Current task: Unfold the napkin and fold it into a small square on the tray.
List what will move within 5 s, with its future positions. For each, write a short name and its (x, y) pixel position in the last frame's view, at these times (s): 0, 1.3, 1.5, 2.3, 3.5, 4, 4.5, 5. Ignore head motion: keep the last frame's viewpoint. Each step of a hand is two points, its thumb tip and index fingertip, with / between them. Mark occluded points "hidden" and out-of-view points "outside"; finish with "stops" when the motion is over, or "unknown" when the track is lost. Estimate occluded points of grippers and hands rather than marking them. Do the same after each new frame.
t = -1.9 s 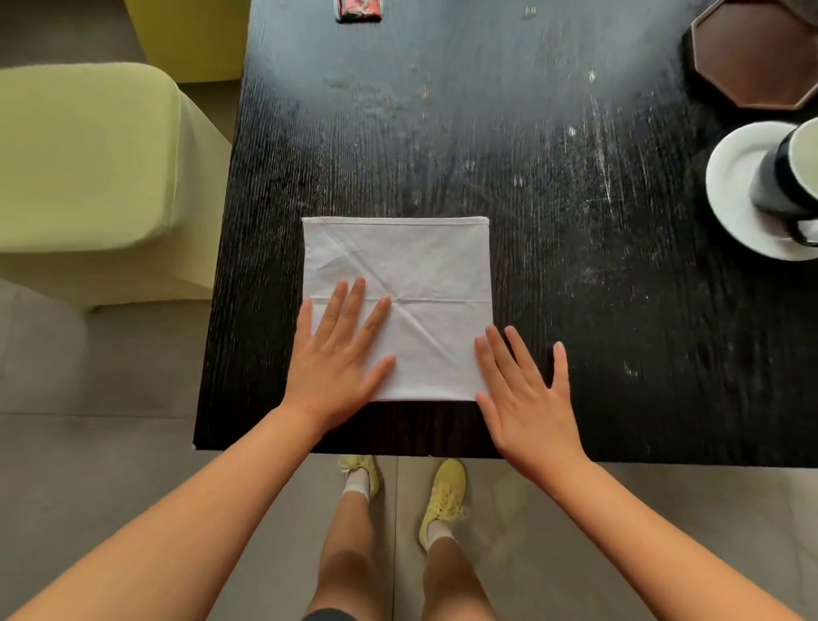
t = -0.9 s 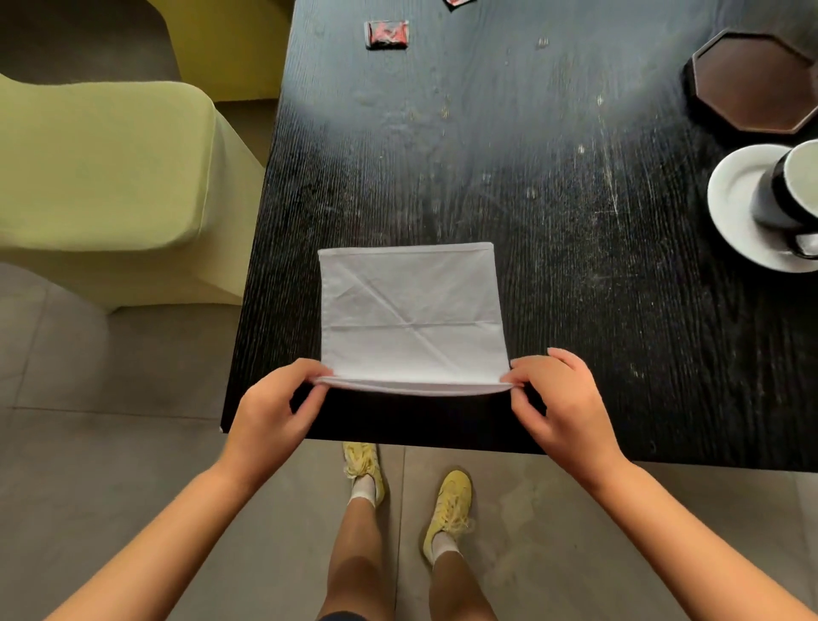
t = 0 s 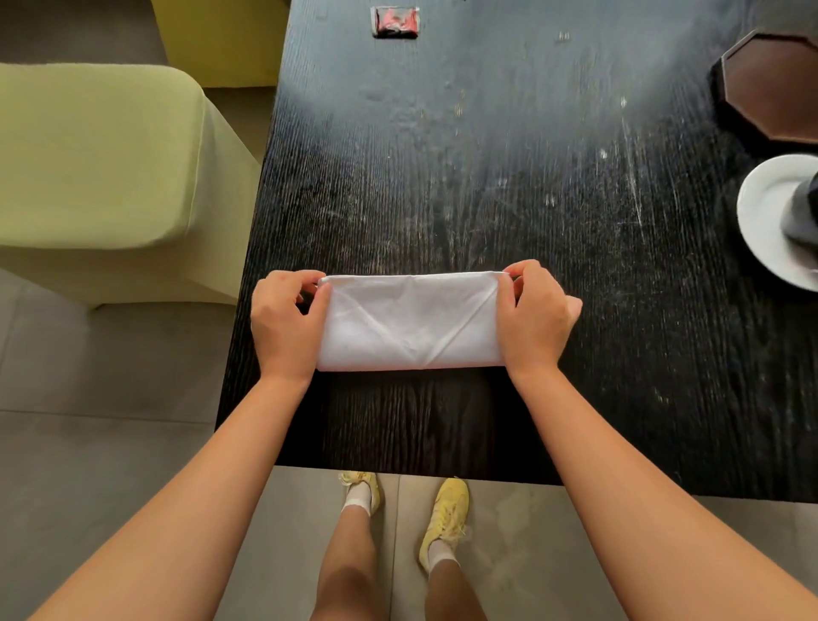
white cloth napkin: (410, 321) (413, 322) (414, 322) (390, 318) (343, 314) (355, 316) (351, 315) (340, 317)
left hand: (322, 285)/(320, 279) (377, 324)/(354, 273) (389, 328)/(362, 268) (408, 309)/(404, 284) (300, 287)/(281, 237) (340, 322)/(338, 273) (343, 376)/(349, 325) (312, 331)/(318, 309)
right hand: (510, 272)/(510, 280) (493, 327)/(532, 284) (521, 348)/(558, 314) (448, 325)/(427, 317) (351, 336)/(362, 278) (349, 331)/(363, 277) (389, 320)/(422, 284) (375, 319)/(377, 297)

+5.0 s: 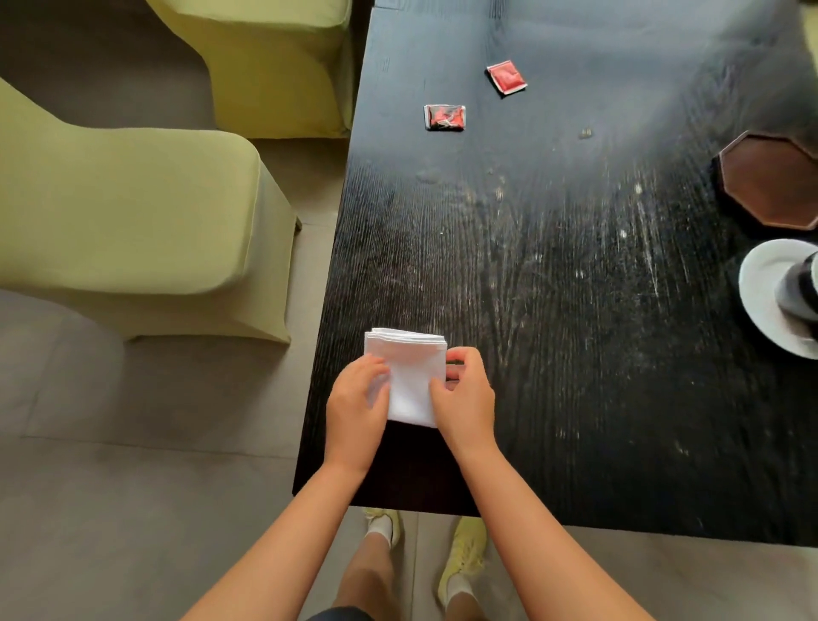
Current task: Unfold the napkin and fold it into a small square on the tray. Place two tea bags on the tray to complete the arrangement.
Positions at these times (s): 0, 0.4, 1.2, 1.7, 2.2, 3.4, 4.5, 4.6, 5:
white cloth napkin: (406, 375) (449, 350) outside outside outside (780, 163) stops
left hand: (381, 387)/(386, 367) (414, 341)/(440, 339) outside outside outside (758, 175)/(755, 128) outside/(816, 92) outside outside/(795, 30)
right hand: (438, 379)/(440, 360) (498, 355)/(500, 320) outside outside outside outside/(808, 152) outside outside outside

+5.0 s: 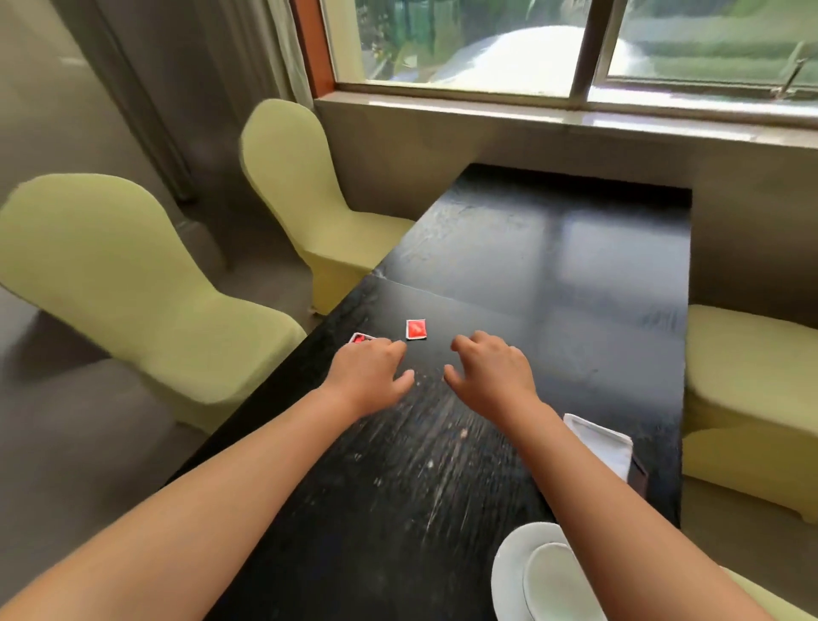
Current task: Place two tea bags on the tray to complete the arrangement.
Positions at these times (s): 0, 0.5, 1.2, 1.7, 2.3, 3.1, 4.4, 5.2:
red and black tea bag: (360, 339) (360, 339) (368, 344) (361, 346) (340, 359) (300, 334) hidden hidden
red tea bag: (415, 329) (415, 329) (415, 328) (417, 330) (371, 337) (326, 347) (534, 575) (634, 471)
left hand: (415, 364)/(398, 358) (329, 333)/(327, 329) (370, 338)/(377, 326) (364, 350)/(362, 342) (340, 354)/(345, 352) (311, 342)/(316, 323) (493, 551)/(498, 556) (608, 450)/(607, 448)
right hand: (445, 358)/(455, 342) (378, 336)/(391, 322) (411, 322)/(426, 321) (412, 330)/(424, 325) (376, 341)/(361, 332) (324, 342)/(331, 320) (579, 591)/(581, 604) (677, 491)/(674, 491)

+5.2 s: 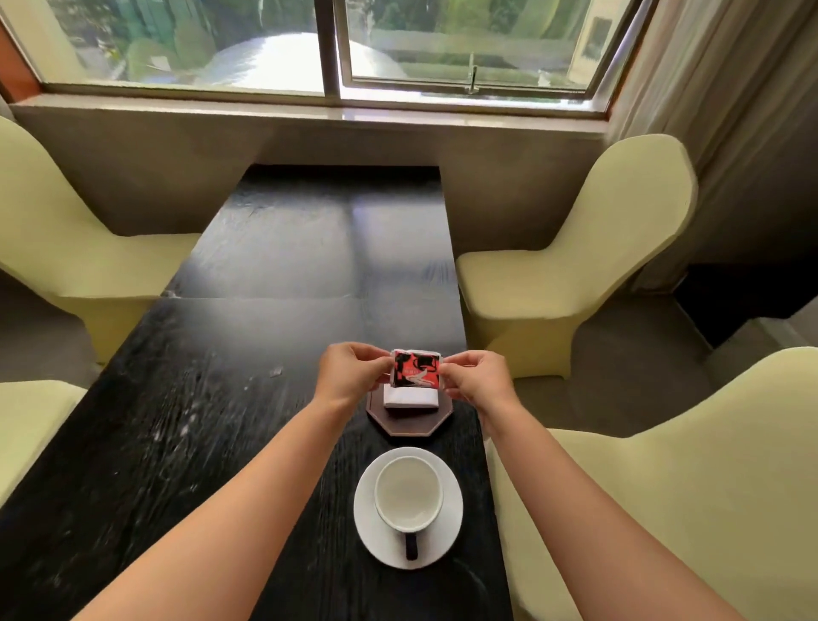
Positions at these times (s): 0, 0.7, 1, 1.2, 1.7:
red tea bag: (415, 370) (408, 422) stops
left hand: (391, 361)/(392, 360) (389, 413)/(392, 414) (392, 411)/(393, 412) (392, 407)/(389, 408) (396, 439)/(398, 425)
right hand: (440, 370)/(438, 370) (428, 419)/(423, 419) (431, 414)/(426, 417) (429, 412)/(430, 418) (424, 434)/(425, 425)

